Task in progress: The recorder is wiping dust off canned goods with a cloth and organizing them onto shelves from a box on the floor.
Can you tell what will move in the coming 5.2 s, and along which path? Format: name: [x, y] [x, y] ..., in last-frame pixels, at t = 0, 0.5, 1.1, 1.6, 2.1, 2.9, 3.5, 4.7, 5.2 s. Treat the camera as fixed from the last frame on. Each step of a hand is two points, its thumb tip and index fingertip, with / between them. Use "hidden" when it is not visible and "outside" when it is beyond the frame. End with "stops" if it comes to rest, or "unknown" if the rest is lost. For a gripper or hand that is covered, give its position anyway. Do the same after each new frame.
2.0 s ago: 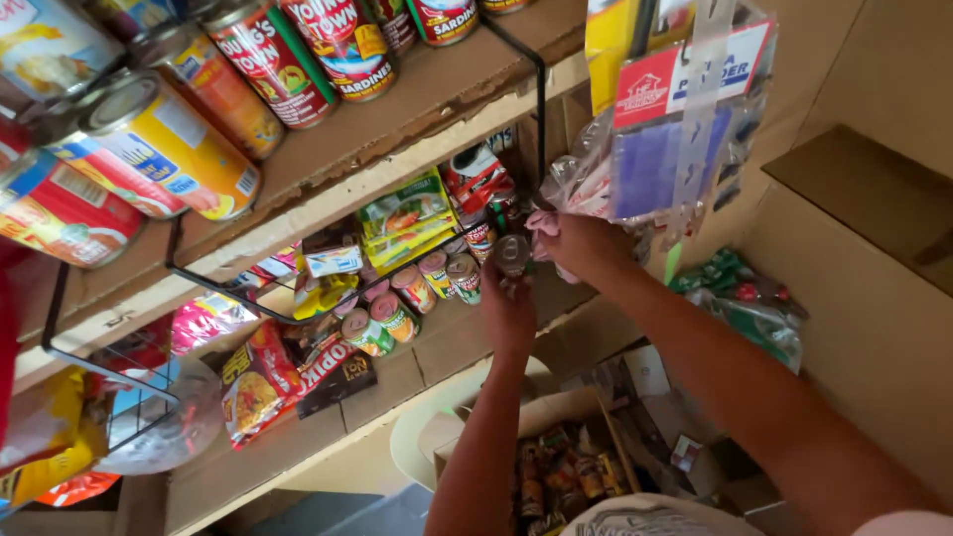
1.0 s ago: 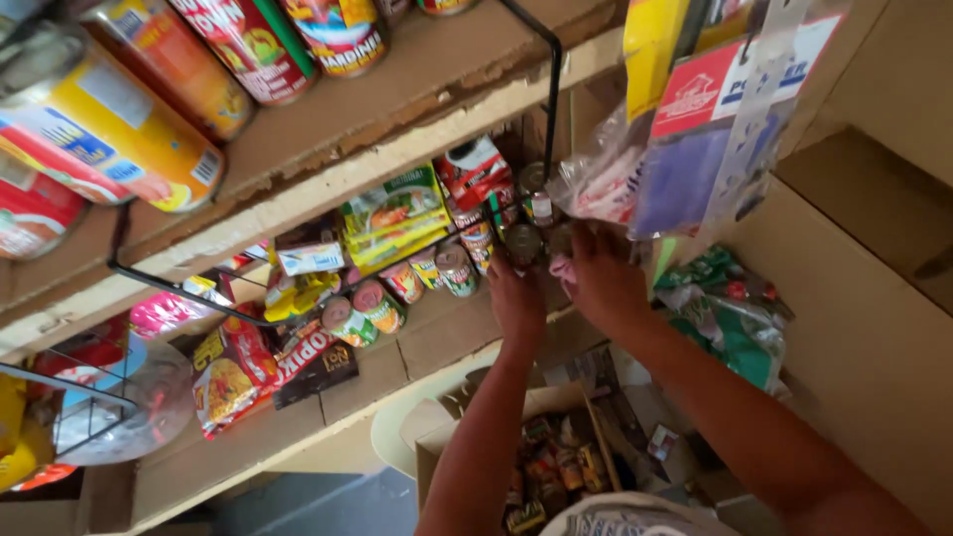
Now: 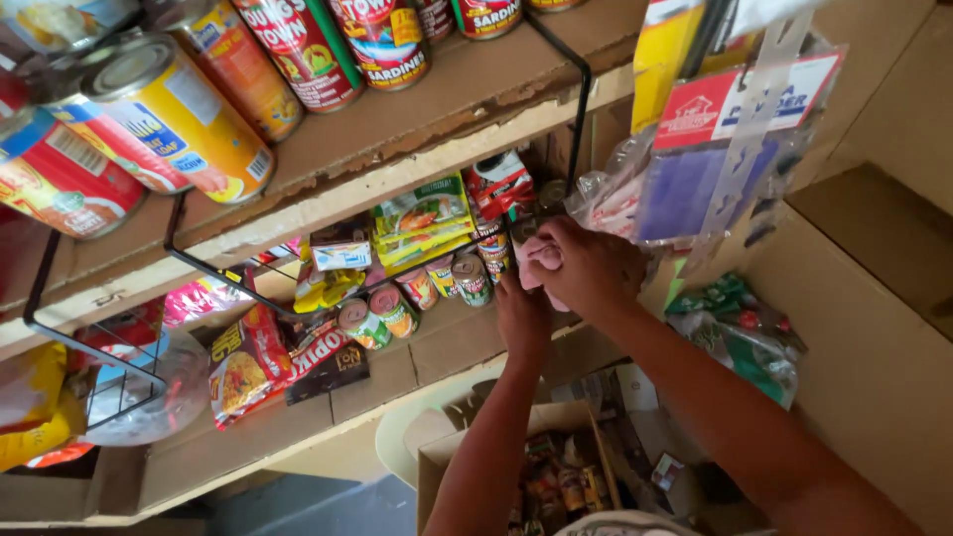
pink cloth: [539, 265] [552, 270] [564, 331] [580, 320] [561, 380] [531, 485] [522, 448] [599, 310] [633, 314]
green Young's Town sardine can: [472, 278] [467, 278] [535, 289] [568, 262] [592, 246] stops
green Young's Town sardine can: hidden hidden hidden hidden hidden hidden [510, 475] [539, 313] [621, 228]
left hand: [537, 288]/[517, 277] [500, 298]/[478, 278] [540, 297]/[512, 273] [563, 303]/[559, 272] [526, 364]/[529, 354] [525, 511]/[514, 496] [524, 492]/[518, 445] [558, 328]/[515, 294] [633, 236]/[602, 192]
right hand: [531, 264]/[541, 235] [549, 272]/[534, 236] [553, 335]/[562, 294] [573, 317]/[588, 264] [551, 371]/[559, 354] [530, 483]/[526, 461] [514, 453]/[509, 443] [605, 318]/[600, 303] [631, 308]/[647, 236]

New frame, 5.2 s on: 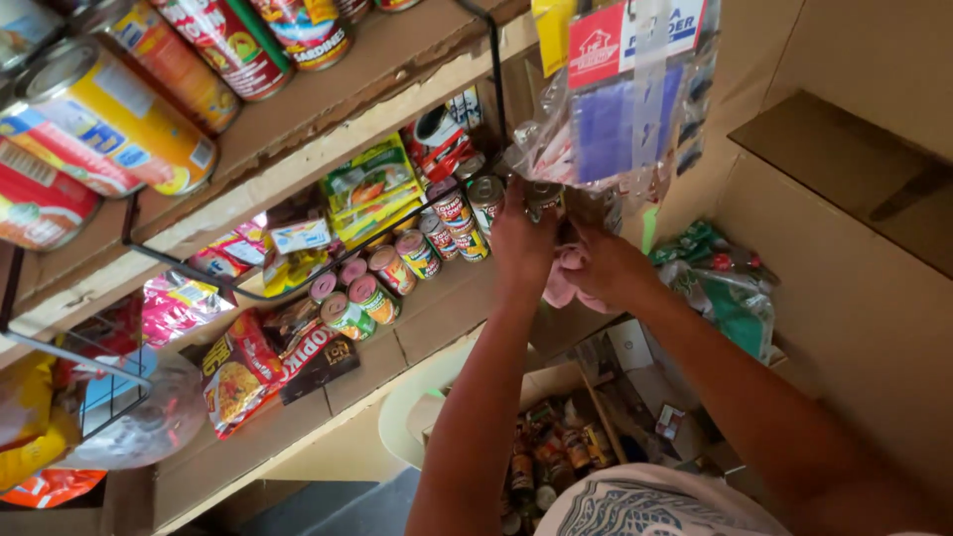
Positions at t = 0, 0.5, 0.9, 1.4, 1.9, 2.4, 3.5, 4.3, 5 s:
pink cloth: [569, 280] [571, 279] [571, 278] [553, 372] [548, 434] [557, 457] [589, 362] [576, 280] [557, 310]
green sardine can with yellow stripe: hidden hidden hidden hidden hidden hidden [593, 399] [525, 271] [524, 249]
left hand: [553, 207]/[519, 171] [551, 208]/[520, 189] [550, 221]/[519, 181] [531, 330]/[517, 341] [551, 457]/[548, 455] [533, 451]/[539, 449] [598, 409]/[576, 359] [543, 283]/[504, 266] [534, 278]/[511, 270]
right hand: [565, 274]/[571, 207] [559, 269]/[563, 199] [561, 275]/[559, 213] [553, 368]/[548, 354] [555, 441]/[540, 423] [555, 448]/[559, 458] [596, 359]/[580, 346] [583, 286]/[584, 275] [558, 313]/[550, 280]

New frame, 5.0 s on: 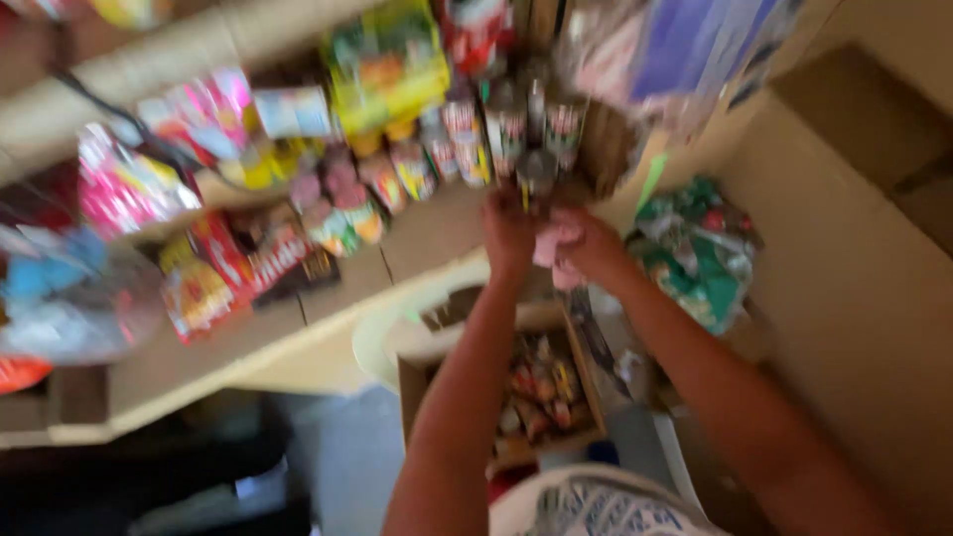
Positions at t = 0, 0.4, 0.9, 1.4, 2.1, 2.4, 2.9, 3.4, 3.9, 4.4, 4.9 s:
pink cloth: [558, 250] [549, 320] [533, 355] [533, 352] [532, 347] [558, 324] [588, 272] [645, 239] [595, 225] [584, 228] [547, 299]
green Young's Town sardine can: hidden hidden hidden hidden hidden hidden [524, 277] [559, 218] [566, 129] [554, 138] [554, 138]
left hand: [540, 213]/[515, 201] [518, 308]/[519, 310] [562, 383]/[546, 370] [570, 390]/[563, 371] [551, 368]/[539, 344] [562, 352]/[563, 323] [486, 255]/[522, 248] [558, 217]/[536, 202] [578, 143]/[531, 113] [559, 158]/[520, 147] [485, 222]/[482, 228]
right hand: [560, 254]/[556, 217] [555, 319]/[544, 300] [546, 359]/[543, 346] [541, 362]/[544, 358] [529, 359]/[519, 339] [558, 319]/[547, 308] [606, 300]/[583, 266] [639, 249]/[627, 194] [598, 231]/[569, 164] [587, 243]/[565, 195] [557, 301]/[557, 277]

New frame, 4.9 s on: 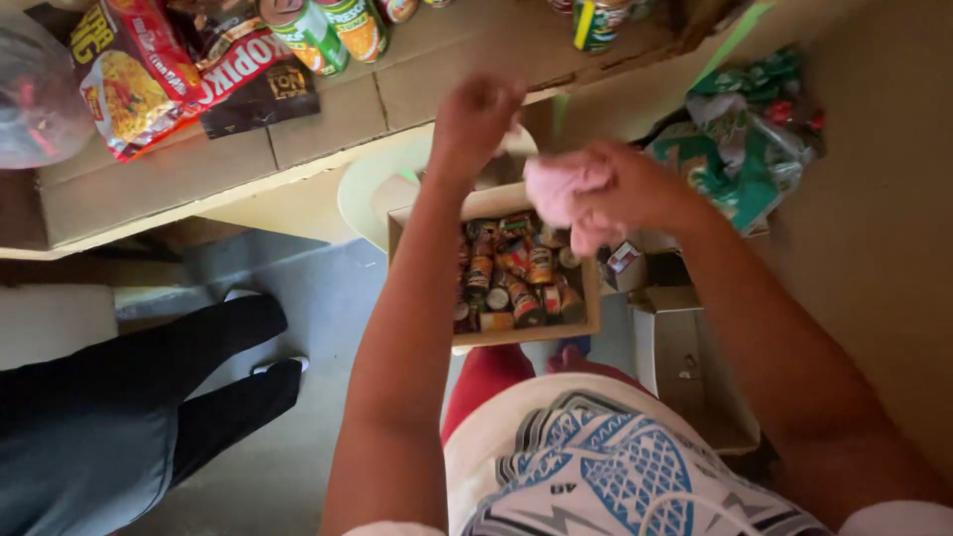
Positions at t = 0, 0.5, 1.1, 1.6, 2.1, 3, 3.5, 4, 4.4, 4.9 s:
pink cloth: [569, 195] [519, 273] [491, 261] [515, 242] [557, 197] [524, 175] [521, 163] [538, 166] [560, 283] [536, 251]
small white-label can: hidden hidden hidden [489, 227] [530, 146] [497, 66] [490, 13] outside stops
left hand: [519, 81]/[512, 89] [477, 289]/[457, 268] [473, 268]/[459, 243] [497, 247]/[479, 215] [531, 133]/[508, 109] [483, 115]/[476, 84] [502, 76]/[461, 10] [510, 141]/[515, 120] [517, 267]/[512, 253] [532, 246]/[516, 230]
right hand: [580, 200]/[587, 171] [526, 270]/[517, 262] [492, 260]/[486, 250] [516, 240]/[489, 214] [570, 180]/[571, 146] [513, 169]/[504, 111] [502, 141]/[505, 48] [540, 178]/[549, 119] [557, 284]/[568, 268] [533, 254]/[539, 233]

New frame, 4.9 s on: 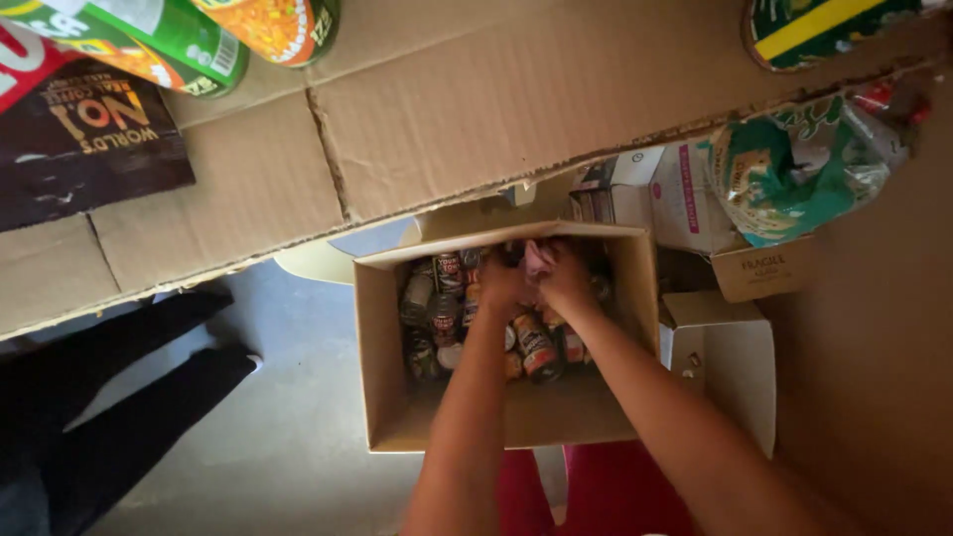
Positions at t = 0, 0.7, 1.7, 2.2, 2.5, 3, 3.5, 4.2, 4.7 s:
pink cloth: [536, 268] [546, 301] [692, 384] [722, 402] [765, 373] [640, 290] [652, 263] [592, 302] [584, 350]
red Young's Town sardine can: hidden hidden [559, 247] [583, 255] [587, 206] [597, 64] [618, 41] [651, 2] [651, 2]
left hand: [531, 257]/[513, 233] [519, 251]/[498, 247] [583, 419]/[551, 308] [646, 495]/[680, 404] [657, 431]/[672, 289] [680, 151]/[641, 49] [662, 101]/outside [552, 261]/[533, 229] [498, 327]/[467, 302]
right hand: [533, 271]/[541, 246] [532, 320]/[530, 286] [691, 392]/[672, 350] [725, 403]/[723, 338] [755, 411]/[774, 346] [655, 277]/[699, 156] [641, 247]/[750, 83] [588, 336]/[585, 295] [588, 365]/[591, 328]

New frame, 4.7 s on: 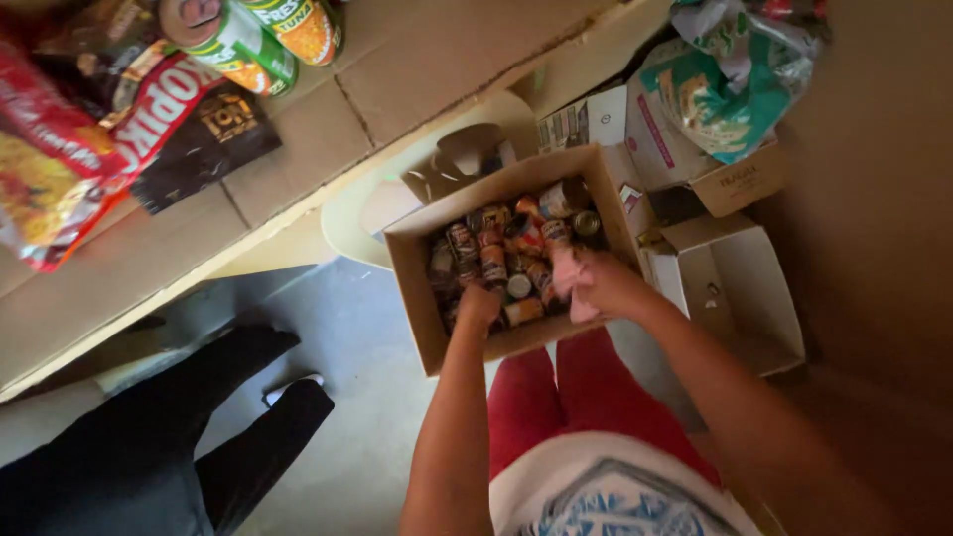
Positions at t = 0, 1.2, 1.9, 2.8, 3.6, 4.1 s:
pink cloth: [572, 280] [544, 264] [632, 239] hidden hidden hidden
yellow can with blue lettering: hidden [512, 239] [592, 269] hidden hidden hidden
left hand: [500, 289]/[468, 277] [530, 245]/[527, 228] [597, 298]/[621, 240] unknown
right hand: [578, 292]/[573, 259] [541, 278]/[534, 253] [634, 232]/[620, 213] unknown

